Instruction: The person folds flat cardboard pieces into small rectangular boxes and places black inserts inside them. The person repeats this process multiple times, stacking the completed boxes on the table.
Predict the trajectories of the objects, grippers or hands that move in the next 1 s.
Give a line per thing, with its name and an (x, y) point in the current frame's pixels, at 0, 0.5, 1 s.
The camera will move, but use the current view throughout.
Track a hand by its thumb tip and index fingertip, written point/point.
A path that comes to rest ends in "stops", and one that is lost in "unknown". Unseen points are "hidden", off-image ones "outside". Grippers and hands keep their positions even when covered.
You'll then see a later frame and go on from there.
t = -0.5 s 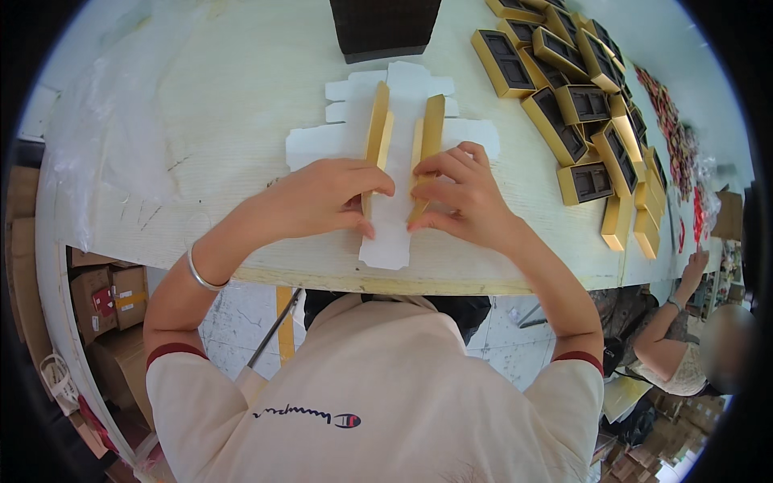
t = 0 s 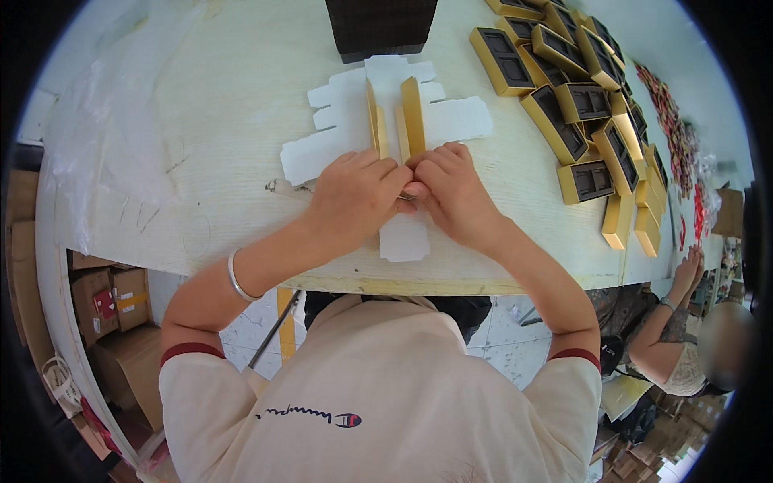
gold and white cardboard box blank: (396, 157) (394, 155) (395, 132)
left hand: (407, 195)/(402, 184) (397, 195)/(382, 193) (394, 160)/(397, 142)
right hand: (400, 189)/(415, 184) (413, 243)/(420, 221) (410, 175)/(414, 156)

